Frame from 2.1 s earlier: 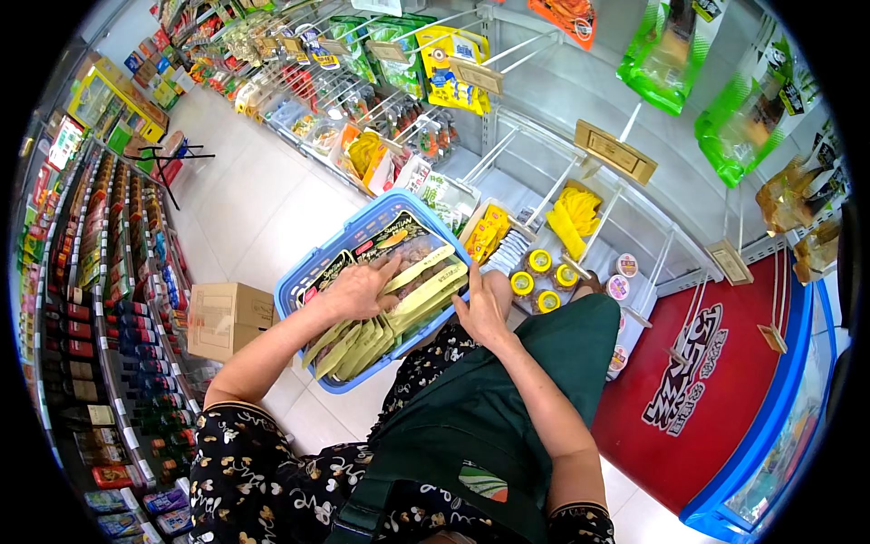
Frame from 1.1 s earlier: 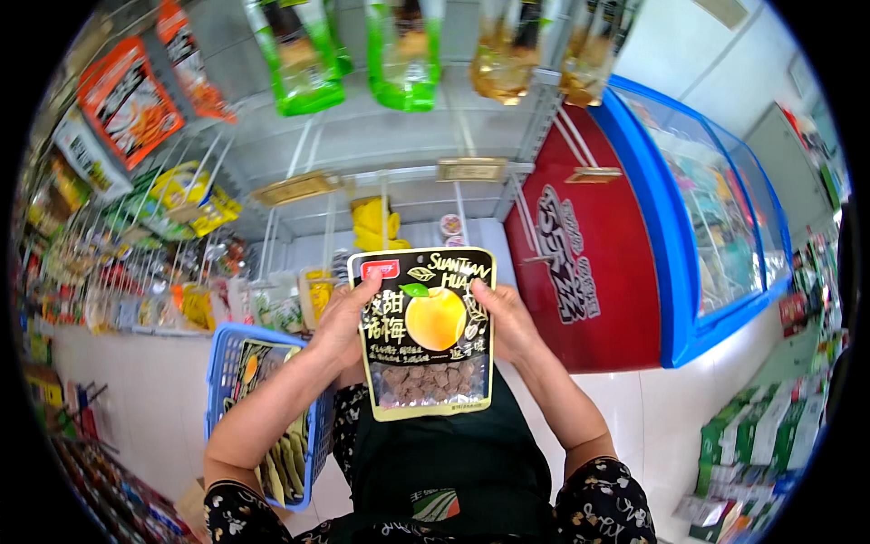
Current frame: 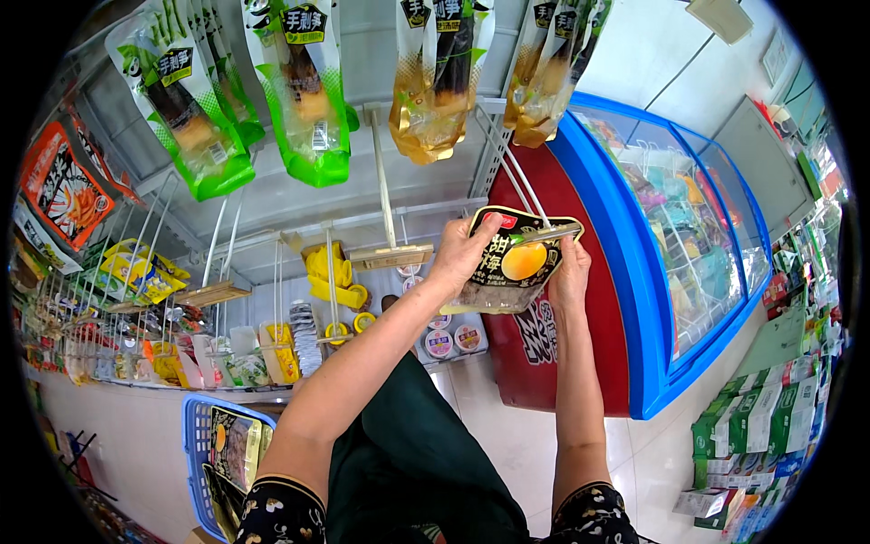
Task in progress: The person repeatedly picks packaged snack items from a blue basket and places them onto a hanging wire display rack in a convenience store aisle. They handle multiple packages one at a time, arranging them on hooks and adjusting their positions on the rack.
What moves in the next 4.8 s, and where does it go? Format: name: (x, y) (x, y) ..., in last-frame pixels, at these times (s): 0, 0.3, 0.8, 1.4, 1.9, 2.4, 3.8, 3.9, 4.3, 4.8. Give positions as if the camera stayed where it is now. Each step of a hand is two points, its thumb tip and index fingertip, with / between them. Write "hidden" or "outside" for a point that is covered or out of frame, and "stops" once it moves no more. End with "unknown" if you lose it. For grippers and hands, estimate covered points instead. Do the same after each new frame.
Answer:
black dried plum packet: (510, 261) (513, 263) (498, 201) (489, 183) stops
black dried plum packet: hidden hidden hidden (226, 517) (203, 495) (326, 399) (509, 251) (504, 236) (483, 190) (483, 190)
left hand: (498, 216)/(507, 229) (494, 212)/(506, 231) (460, 184)/(430, 178) (200, 488)/(181, 478) (216, 529)/(198, 505) (260, 435)/(196, 380) (487, 210)/(492, 225) (480, 195)/(489, 206) (449, 277)/(429, 255) (254, 477)/(225, 457)
right hand: (568, 235)/(553, 234) (564, 229)/(549, 232) (536, 176)/(544, 170) (282, 447)/(266, 440) (242, 481)/(247, 484) (350, 380)/(334, 361) (552, 215)/(542, 218) (548, 197)/(539, 200) (507, 240)/(522, 224) (281, 439)/(262, 426)

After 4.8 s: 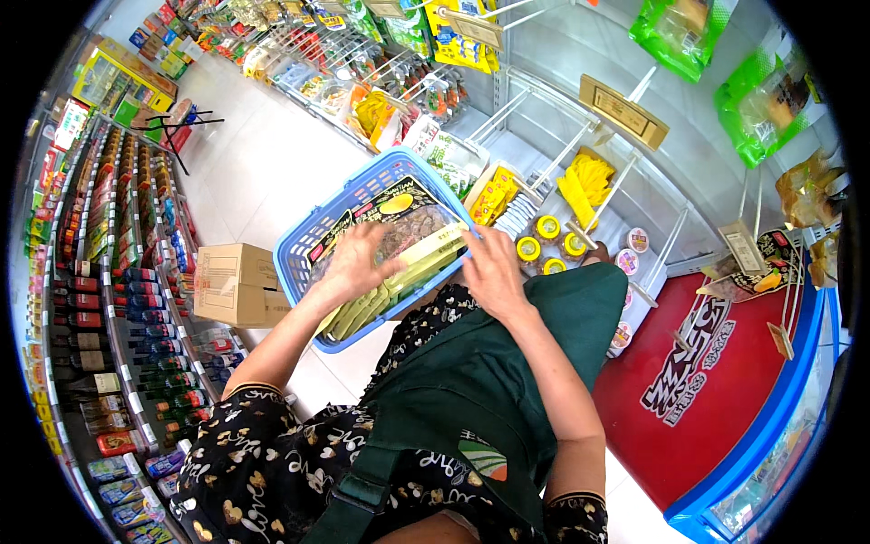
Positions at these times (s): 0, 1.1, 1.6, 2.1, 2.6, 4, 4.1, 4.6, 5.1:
black dried plum packet: (408, 228) (654, 348) (739, 332) (740, 325) (758, 261) stops
black dried plum packet: hidden (432, 233) (432, 233) (432, 233) (432, 233) (466, 280) (487, 279) (632, 335) (725, 334)
left hand: (399, 262)/(390, 222) (675, 297)/(672, 300) (757, 304)/(754, 308) (764, 292)/(758, 297) (751, 252)/(740, 224) (456, 385)/(471, 375) (464, 405)/(489, 377) (646, 279)/(646, 285) (746, 303)/(740, 307)
right hand: (472, 259)/(470, 233) (700, 350)/(692, 341) (769, 358)/(767, 345) (776, 342)/(771, 332) (786, 288)/(787, 290) (516, 279)/(500, 259) (526, 290)/(524, 259) (659, 361)/(667, 339) (752, 353)/(749, 342)

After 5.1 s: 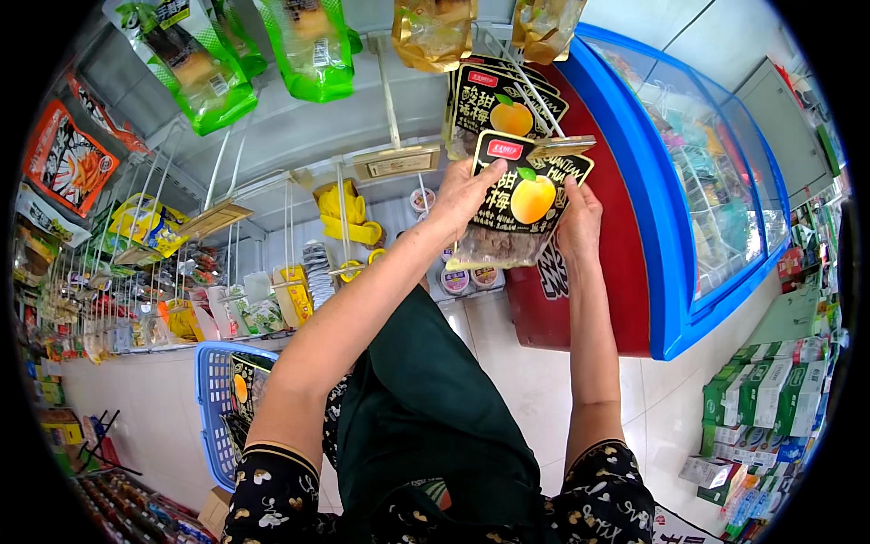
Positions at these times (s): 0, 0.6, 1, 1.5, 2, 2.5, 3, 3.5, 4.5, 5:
black dried plum packet: (519, 203) (524, 184) (515, 136) (499, 120) (499, 120) (499, 120) (499, 120) (499, 120) hidden hidden
black dried plum packet: hidden hidden hidden (228, 471) (242, 467) (267, 419) (334, 357) (498, 223) (525, 164) (504, 129)
left hand: (503, 164)/(507, 169) (507, 132)/(515, 148) (479, 110)/(473, 116) (347, 350)/(309, 322) (255, 460)/(250, 455) (294, 455)/(288, 443) (292, 328)/(281, 306) (465, 178)/(473, 188) (492, 123)/(485, 149) (365, 327)/(336, 299)
right hand: (570, 178)/(557, 174) (579, 152)/(566, 149) (552, 106)/(545, 119) (395, 277)/(391, 264) (329, 383)/(326, 381) (300, 375)/(290, 379) (382, 320)/(365, 310) (553, 188)/(540, 191) (571, 126)/(560, 140) (430, 241)/(431, 219)

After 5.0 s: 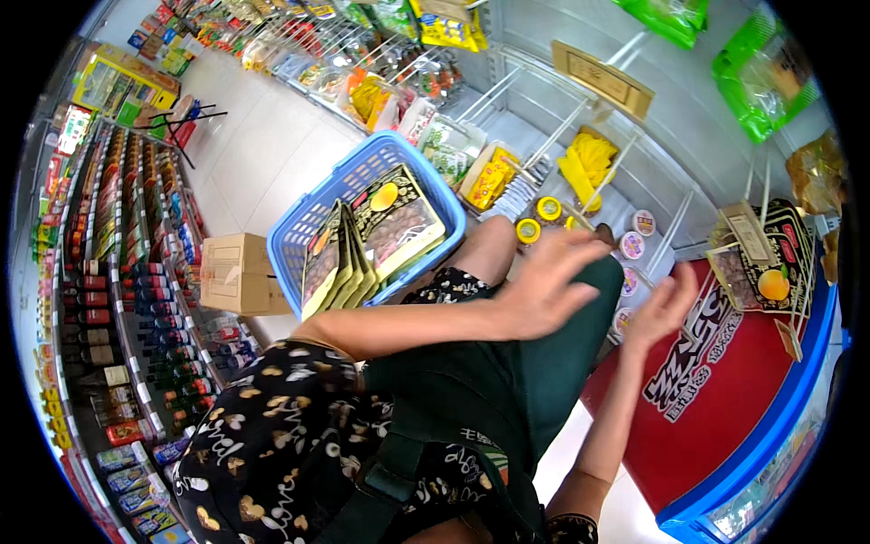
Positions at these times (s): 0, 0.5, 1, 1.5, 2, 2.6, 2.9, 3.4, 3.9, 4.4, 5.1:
black dried plum packet: (396, 219) (399, 219) (427, 185) (617, 321) (721, 322) (739, 314) (746, 292) (759, 266) stops
black dried plum packet: hidden hidden hidden hidden hidden hidden hidden (326, 249) (312, 263) (326, 226) (645, 307)
left hand: (589, 285)/(596, 242) (397, 233)/(392, 220) (388, 184)/(387, 176) (623, 287)/(625, 285) (737, 289)/(728, 293) (760, 285)/(746, 296) (759, 262)/(740, 268) (678, 315)/(683, 283) (327, 247)/(321, 240) (323, 220)/(335, 215) (645, 224)/(644, 241)
right hand: (671, 277)/(687, 265) (430, 222)/(436, 208) (467, 247)/(466, 222) (678, 331)/(675, 316) (755, 345)/(756, 332) (775, 338)/(775, 324) (785, 305)/(773, 307) (709, 311)/(720, 306) (359, 258)/(374, 256) (370, 283)/(386, 289) (706, 277)/(692, 270)

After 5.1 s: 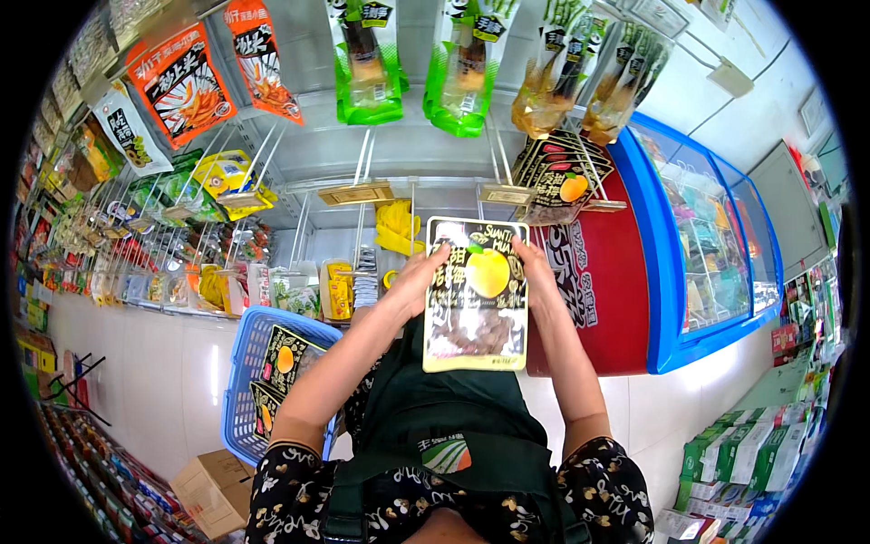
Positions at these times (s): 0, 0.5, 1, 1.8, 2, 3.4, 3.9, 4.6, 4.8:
black dried plum packet: (477, 294) (487, 245) (493, 251) (487, 242) (489, 239) (478, 163) (478, 153) stops
black dried plum packet: (268, 412) (268, 412) (268, 412) (268, 412) (268, 412) (268, 412) (268, 412) (283, 390) (308, 370)
left hand: (446, 246)/(456, 255) (454, 200)/(463, 219) (460, 207)/(464, 227) (472, 190)/(464, 214) (471, 189)/(467, 208) (459, 161)/(446, 141) (341, 348)/(319, 329) (272, 392)/(263, 390) (263, 353)/(269, 344)
right hand: (514, 237)/(503, 242) (525, 205)/(513, 208) (529, 209)/(517, 214) (526, 204)/(515, 208) (526, 202)/(515, 208) (508, 143)/(508, 147) (396, 300)/(394, 283) (320, 395)/(323, 397) (375, 377)/(366, 374)

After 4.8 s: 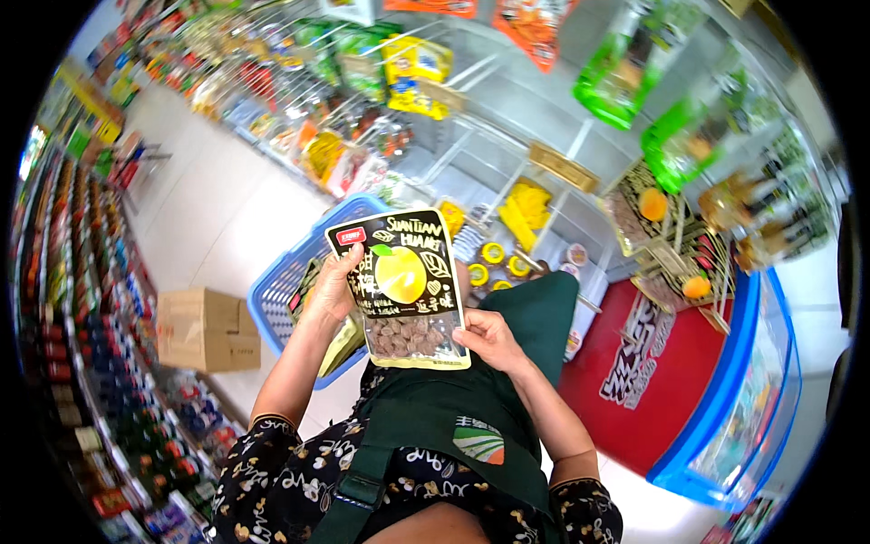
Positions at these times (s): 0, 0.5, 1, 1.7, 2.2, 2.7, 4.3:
black dried plum packet: (402, 290) (574, 304) (616, 282) (621, 271) (621, 250) (639, 212) (639, 212)
left hand: (362, 245)/(370, 240) (583, 231)/(584, 251) (621, 237)/(621, 247) (636, 227)/(634, 230) (641, 212)/(636, 216) (611, 236)/(603, 208) (513, 248)/(512, 258)
right hand: (455, 333)/(448, 325) (627, 281)/(616, 277) (658, 280)/(648, 273) (664, 267)/(653, 264) (663, 249)/(655, 272) (636, 244)/(659, 240) (562, 302)/(559, 280)

